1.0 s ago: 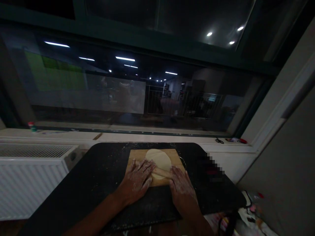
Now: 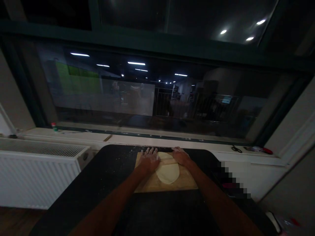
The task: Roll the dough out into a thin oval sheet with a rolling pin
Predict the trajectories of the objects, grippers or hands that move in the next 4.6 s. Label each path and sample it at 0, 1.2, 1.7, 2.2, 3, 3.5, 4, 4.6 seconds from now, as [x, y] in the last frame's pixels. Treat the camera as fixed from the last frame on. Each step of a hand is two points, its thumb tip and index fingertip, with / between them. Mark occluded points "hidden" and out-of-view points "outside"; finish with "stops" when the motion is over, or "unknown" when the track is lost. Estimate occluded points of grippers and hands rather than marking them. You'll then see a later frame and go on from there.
wooden rolling pin: [168, 161] [168, 164] [161, 154] [166, 160] [165, 158] [163, 153] [168, 160] [164, 184]
flat oval dough sheet: [167, 168] [167, 169] [165, 169] [167, 167] [167, 166] [166, 166] [166, 164] [162, 179]
left hand: [158, 157]/[158, 151] [160, 162]/[157, 154] [155, 145]/[150, 150] [156, 157]/[157, 151] [157, 157]/[155, 153] [153, 156]/[153, 153] [161, 166]/[162, 157] [153, 186]/[158, 178]

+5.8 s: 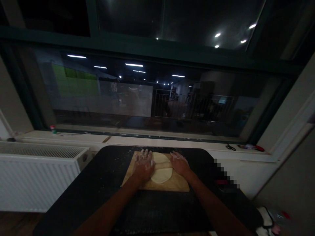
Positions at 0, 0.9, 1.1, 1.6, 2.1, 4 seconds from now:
wooden rolling pin: [162, 165] [161, 174] [162, 169] [161, 168] [160, 181] [158, 159]
left hand: [151, 161]/[151, 153] [152, 178]/[154, 166] [152, 170]/[154, 162] [150, 166]/[152, 158] [147, 186]/[153, 174] [147, 155]/[149, 150]
right hand: [172, 159]/[170, 156] [171, 169]/[170, 162] [169, 160]/[168, 158] [171, 159]/[169, 153] [173, 188]/[168, 181] [170, 154]/[169, 152]

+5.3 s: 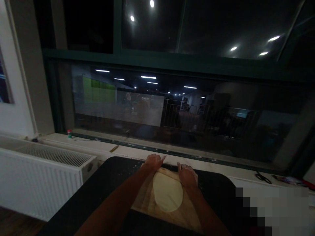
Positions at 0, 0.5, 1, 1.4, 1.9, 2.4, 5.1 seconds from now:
wooden rolling pin: [169, 173] [170, 174] [167, 177] [164, 184] [161, 198] [171, 172] [174, 183]
flat oval dough sheet: [168, 191] [168, 192] [167, 188] [166, 188] [167, 192] [167, 193] [169, 200]

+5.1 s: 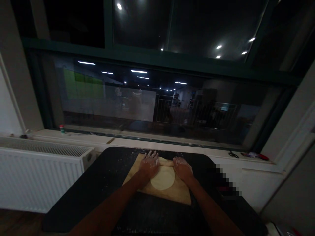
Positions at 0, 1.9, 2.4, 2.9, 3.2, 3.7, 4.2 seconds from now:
wooden rolling pin: [166, 163] [163, 170] [156, 179] [153, 184] [151, 186] [152, 189] [165, 178]
left hand: [157, 161]/[159, 156] [154, 163]/[158, 157] [140, 176]/[148, 169] [142, 176]/[145, 175] [141, 177]/[144, 176] [137, 183]/[141, 181] [154, 170]/[156, 165]
right hand: [175, 160]/[174, 159] [174, 177]/[167, 172] [168, 192]/[161, 182] [167, 197]/[159, 190] [167, 203]/[156, 195] [165, 205]/[158, 195] [177, 171]/[174, 166]

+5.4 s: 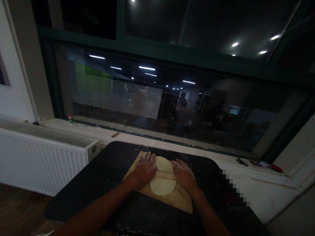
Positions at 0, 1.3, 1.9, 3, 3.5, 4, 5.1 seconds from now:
wooden rolling pin: [165, 175] [163, 168] [166, 182] hidden [162, 162] [163, 167] [161, 183]
left hand: [154, 165]/[156, 159] [152, 164]/[155, 161] [153, 179]/[158, 170] unknown
right hand: [175, 165]/[173, 161] [174, 162]/[171, 160] [180, 187]/[177, 175] unknown

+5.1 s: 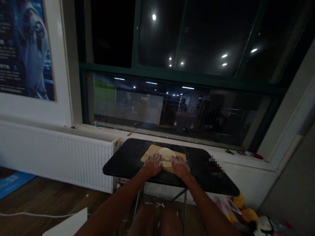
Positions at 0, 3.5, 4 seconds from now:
wooden rolling pin: [166, 159] [167, 152] [167, 149]
left hand: [160, 162]/[162, 156] [161, 147]/[161, 148] unknown

